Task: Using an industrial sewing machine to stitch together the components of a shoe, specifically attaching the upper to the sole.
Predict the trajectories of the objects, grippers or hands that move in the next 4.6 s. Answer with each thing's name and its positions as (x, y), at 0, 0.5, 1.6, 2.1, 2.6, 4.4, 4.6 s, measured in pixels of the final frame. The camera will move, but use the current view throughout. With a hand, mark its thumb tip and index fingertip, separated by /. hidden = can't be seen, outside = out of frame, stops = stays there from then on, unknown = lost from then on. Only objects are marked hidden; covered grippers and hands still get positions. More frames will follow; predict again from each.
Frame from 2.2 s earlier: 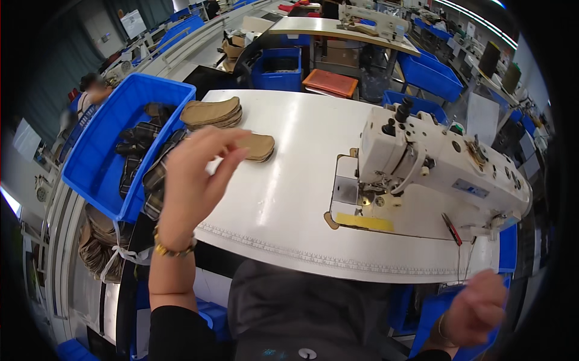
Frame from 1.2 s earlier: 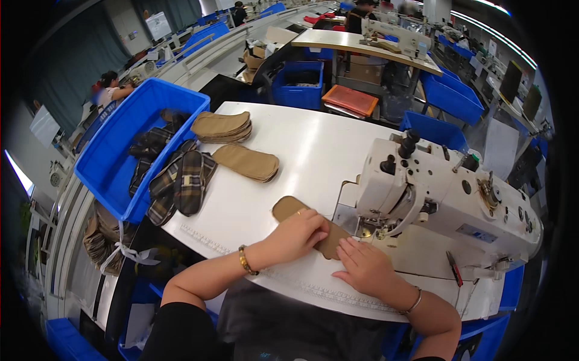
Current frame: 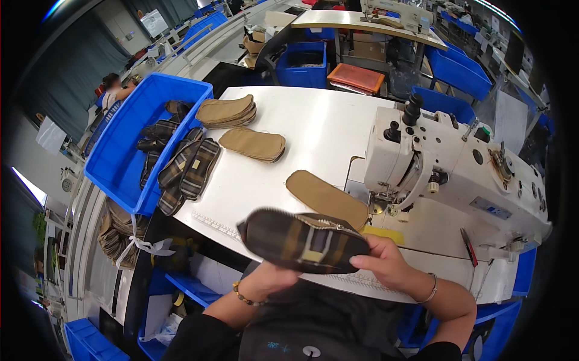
tan oval fabric panel: (327, 198) (327, 198) (327, 198) (327, 198) (327, 198) (304, 181) (306, 180)
dark plaid zippered fabric piece: (306, 242) (336, 276) (339, 264) (336, 275) (334, 279) (342, 206) (343, 201)
left hand: (295, 265)/(307, 232) (335, 268)/(345, 277) (324, 259)/(329, 255) (336, 269)/(342, 263) (328, 271)/(340, 272) (358, 210)/(356, 208) (360, 208)/(360, 205)
right hand: (352, 261)/(344, 248) (353, 270)/(347, 249) (343, 273)/(353, 267) (347, 264)/(351, 271) (347, 266)/(351, 272) (352, 248)/(356, 227) (354, 248)/(359, 231)

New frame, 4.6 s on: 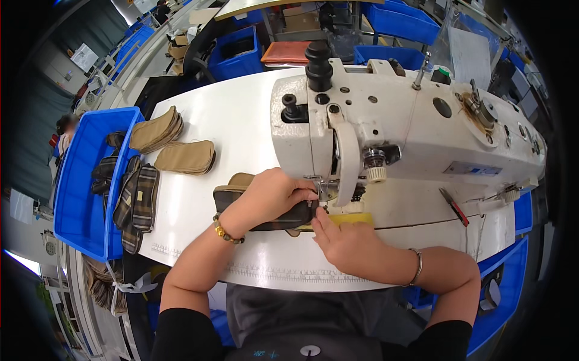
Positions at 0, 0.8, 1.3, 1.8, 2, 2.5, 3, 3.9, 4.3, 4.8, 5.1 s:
dark plaid zippered fabric piece: (269, 209) (268, 211) (267, 212) (268, 212) (269, 212) (267, 212) (270, 201) (273, 195) (273, 196) (273, 193) (273, 190)
left hand: (314, 196)/(315, 192) (314, 190)/(317, 182) (310, 196)/(313, 191) (313, 195)/(312, 189) (315, 195)/(313, 188) (312, 198)/(312, 186) (312, 175)/(318, 163) (314, 169)/(319, 156) (315, 170)/(316, 155) (309, 197)/(314, 180) (310, 193)/(314, 183)
right hand: (322, 239)/(322, 220) (325, 220)/(324, 213) (331, 229)/(333, 229) (329, 229)/(327, 222) (328, 231)/(325, 223) (332, 237)/(322, 218) (338, 221)/(327, 201) (341, 215)/(329, 194) (341, 214)/(329, 192) (333, 211)/(326, 198) (331, 201)/(331, 196)

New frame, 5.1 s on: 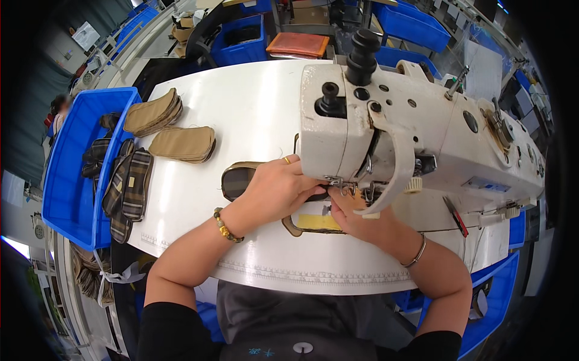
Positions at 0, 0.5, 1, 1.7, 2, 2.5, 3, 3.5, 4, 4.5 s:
tan oval fabric panel: (247, 165) (247, 165) (246, 165) hidden hidden hidden hidden hidden hidden (283, 240)
dark plaid zippered fabric piece: (274, 184) (274, 184) (273, 184) (271, 186) (270, 187) (270, 190) (267, 193) (274, 228) (282, 228) (269, 223)
left hand: (314, 191)/(319, 181) (319, 197)/(326, 185) (319, 190)/(321, 184) (317, 198)/(320, 186) (313, 192)/(317, 178) (315, 185)/(317, 170) (314, 177)/(317, 163) (310, 182)/(312, 167) (309, 189)/(308, 173) (310, 187)/(310, 168)
right hand: (334, 200)/(334, 195) (345, 198)/(337, 190) (338, 200)/(331, 187) (344, 223)/(334, 201) (339, 230)/(330, 206) (337, 229)/(327, 206) (334, 226)/(327, 204) (323, 238)/(309, 223) (319, 241)/(317, 225) (314, 245)/(299, 233)

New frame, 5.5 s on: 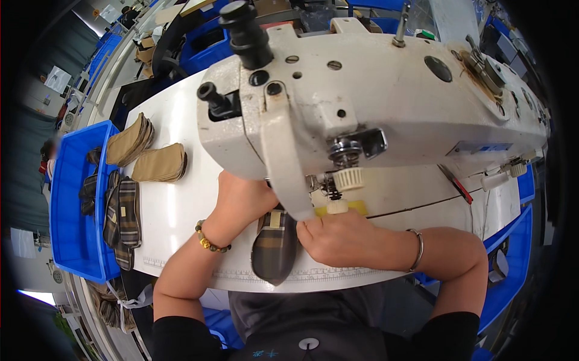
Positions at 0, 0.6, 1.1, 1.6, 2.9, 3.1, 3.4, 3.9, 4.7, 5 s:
dark plaid zippered fabric piece: (275, 235) (282, 234) (288, 229) (287, 212) (289, 194) (291, 192) (293, 190) (295, 191) (293, 198) (294, 198)
left hand: (290, 185)/(282, 160) (273, 205)/(285, 190) (279, 225)/(302, 208) (282, 262)/(294, 219) (282, 220)/(290, 199) (283, 212)/(290, 197) (286, 207)/(291, 198) (279, 211)/(288, 193) (291, 224)/(296, 213) (295, 225)/(300, 214)
right hand: (314, 240)/(317, 231) (313, 249)/(321, 242) (316, 249)/(324, 241) (316, 241)/(321, 233) (308, 231)/(310, 218) (316, 214)/(326, 213) (324, 203)/(323, 203) (322, 204)/(321, 202) (326, 236)/(328, 234) (326, 240)/(329, 235)

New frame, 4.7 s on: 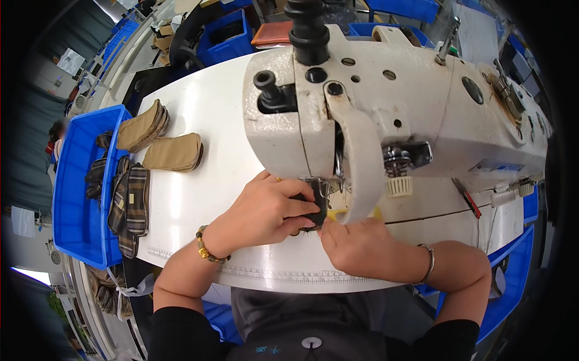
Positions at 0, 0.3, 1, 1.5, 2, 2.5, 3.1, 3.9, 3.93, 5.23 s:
dark plaid zippered fabric piece: (309, 198) (311, 198) (305, 189) (305, 187) (303, 184) (312, 186) (310, 188) (304, 185) (304, 185) (268, 181)
left hand: (306, 224)/(312, 214) (309, 225)/(316, 215) (307, 201)/(311, 189) (314, 198)/(315, 188) (317, 197)/(317, 187) (312, 203)/(314, 191) (309, 204)/(311, 191) (303, 188)/(297, 164) (303, 187)/(297, 164) (297, 178)/(301, 156)
right hand: (339, 238)/(341, 237) (338, 243)/(342, 238) (339, 219)/(327, 198) (335, 211)/(329, 204) (332, 201)/(329, 197) (345, 219)/(333, 201) (342, 224)/(331, 201) (331, 224)/(334, 222) (331, 224)/(334, 222) (331, 220)/(336, 218)

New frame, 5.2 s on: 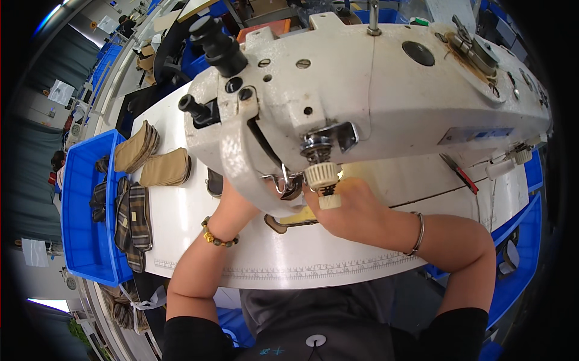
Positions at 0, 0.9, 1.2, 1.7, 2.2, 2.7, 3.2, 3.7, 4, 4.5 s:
dark plaid zippered fabric piece: (253, 184) (242, 193) (241, 190) (239, 186) (238, 181) (238, 183) (239, 187) (237, 186) (237, 187) (237, 192)
left hand: (282, 177)/(283, 155) (275, 204)/(293, 191) (281, 201)/(295, 190) (283, 202)/(294, 188) (283, 201)/(295, 184) (283, 202)/(293, 187) (285, 197)/(295, 188) (275, 191)/(286, 185) (281, 201)/(293, 194) (280, 197)/(290, 185)
right hand: (319, 215)/(324, 212) (315, 229)/(313, 225) (316, 230)/(315, 228) (316, 229)/(314, 225) (313, 230)/(311, 226) (312, 230)/(313, 228) (313, 224)/(315, 224) (313, 222)/(318, 223) (315, 222)/(319, 224) (315, 221)/(316, 218)

